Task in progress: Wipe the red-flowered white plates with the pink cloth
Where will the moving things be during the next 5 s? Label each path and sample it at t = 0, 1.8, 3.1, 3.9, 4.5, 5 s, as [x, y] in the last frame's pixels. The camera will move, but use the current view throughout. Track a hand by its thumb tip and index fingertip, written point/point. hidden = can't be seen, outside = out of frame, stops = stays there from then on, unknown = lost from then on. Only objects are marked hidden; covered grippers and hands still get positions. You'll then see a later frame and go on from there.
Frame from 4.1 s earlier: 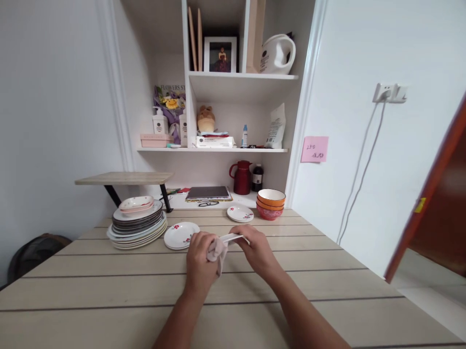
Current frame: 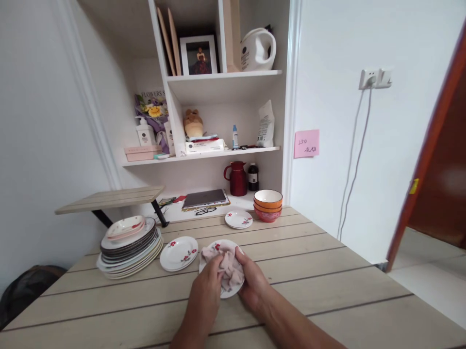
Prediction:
white plate with red flowers: [222, 269] [227, 265] [225, 265] [220, 278] [228, 262] [221, 267]
pink cloth: [227, 268] [207, 265] [228, 278] [219, 261] [233, 270] [232, 271]
left hand: [220, 273]/[228, 256] [198, 261]/[191, 259] [218, 269]/[221, 252] [204, 267]/[210, 254] [225, 281]/[231, 263] [237, 294]/[238, 274]
right hand: [234, 248]/[226, 249] [236, 249]/[229, 248] [231, 254]/[229, 251] [224, 262]/[222, 252] [237, 249]/[235, 246] [233, 246]/[221, 255]

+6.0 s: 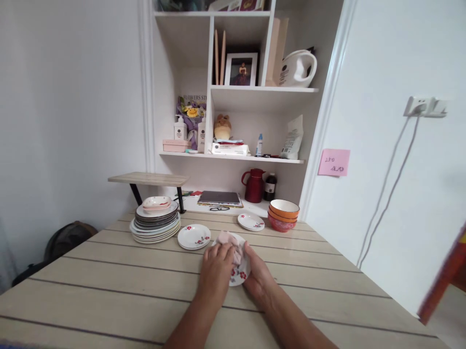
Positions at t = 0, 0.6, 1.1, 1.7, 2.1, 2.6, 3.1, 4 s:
pink cloth: [231, 246] [235, 250] [238, 256] [238, 255] [231, 258] [237, 258] [239, 261] [242, 260]
left hand: [230, 264]/[235, 251] [237, 271]/[244, 256] [241, 275]/[245, 257] [235, 273]/[245, 256] [231, 268]/[231, 251] [235, 271]/[239, 249] [239, 278]/[249, 256] [231, 275]/[247, 259]

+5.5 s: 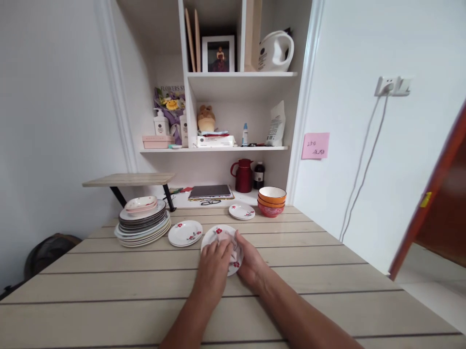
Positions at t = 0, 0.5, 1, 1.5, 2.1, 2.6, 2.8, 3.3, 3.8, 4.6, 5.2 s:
pink cloth: [228, 245] [227, 250] [222, 248] [215, 243] [215, 243] [227, 246] [219, 246] [224, 247] [226, 248] [215, 241] [225, 244]
left hand: [226, 258]/[234, 246] [226, 259]/[233, 249] [222, 259]/[225, 247] [212, 252]/[219, 237] [211, 252]/[218, 234] [220, 263]/[234, 243] [214, 254]/[221, 234] [224, 255]/[233, 246] [228, 259]/[235, 244] [214, 251]/[220, 233] [223, 254]/[229, 238]

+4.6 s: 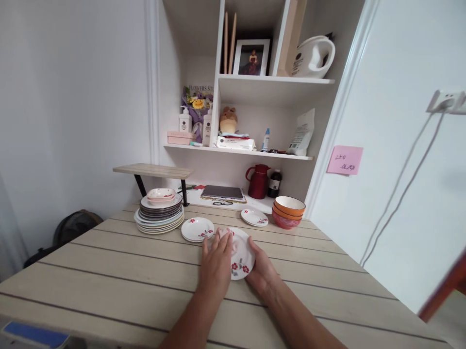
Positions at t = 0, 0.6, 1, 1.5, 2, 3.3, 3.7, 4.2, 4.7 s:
pink cloth: [228, 241] [238, 246] [233, 245] [231, 249] [227, 244] [231, 248] [240, 245] [240, 247] [236, 249]
left hand: [225, 251]/[233, 234] [234, 255]/[242, 240] [238, 258]/[245, 251] [235, 261]/[240, 251] [227, 256]/[233, 242] [226, 256]/[232, 232] [243, 262]/[247, 244] [228, 240]/[211, 226] [233, 249]/[239, 243]

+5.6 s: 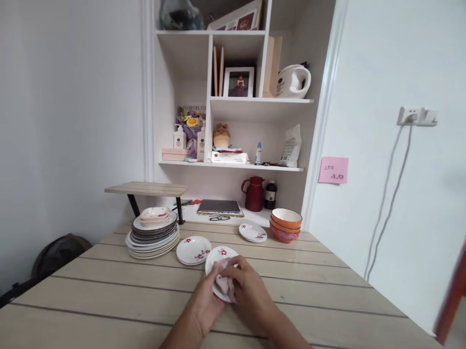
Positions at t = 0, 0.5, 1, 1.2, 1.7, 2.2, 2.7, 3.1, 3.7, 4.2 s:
white plate with red flowers: [224, 273] [220, 269] [221, 274] [235, 286] [230, 284] [228, 282] [228, 277] [234, 279] [227, 273] [235, 286]
pink cloth: [225, 275] [226, 273] [227, 278] [230, 266] [228, 280] [228, 281] [231, 275] [240, 257] [236, 263] [229, 265]
left hand: [221, 262]/[231, 261] [215, 259]/[227, 256] [219, 261]/[229, 262] [229, 268]/[239, 270] [226, 268]/[235, 272] [223, 265]/[233, 267] [223, 264]/[235, 262] [226, 265]/[236, 261] [219, 262]/[231, 257] [222, 264]/[238, 266]
right hand: [233, 281]/[219, 275] [235, 281]/[220, 274] [234, 281]/[220, 278] [236, 272]/[222, 264] [231, 281]/[219, 278] [231, 286]/[217, 279] [240, 282]/[225, 276] [248, 268]/[236, 258] [243, 275]/[230, 263] [236, 277]/[222, 268]

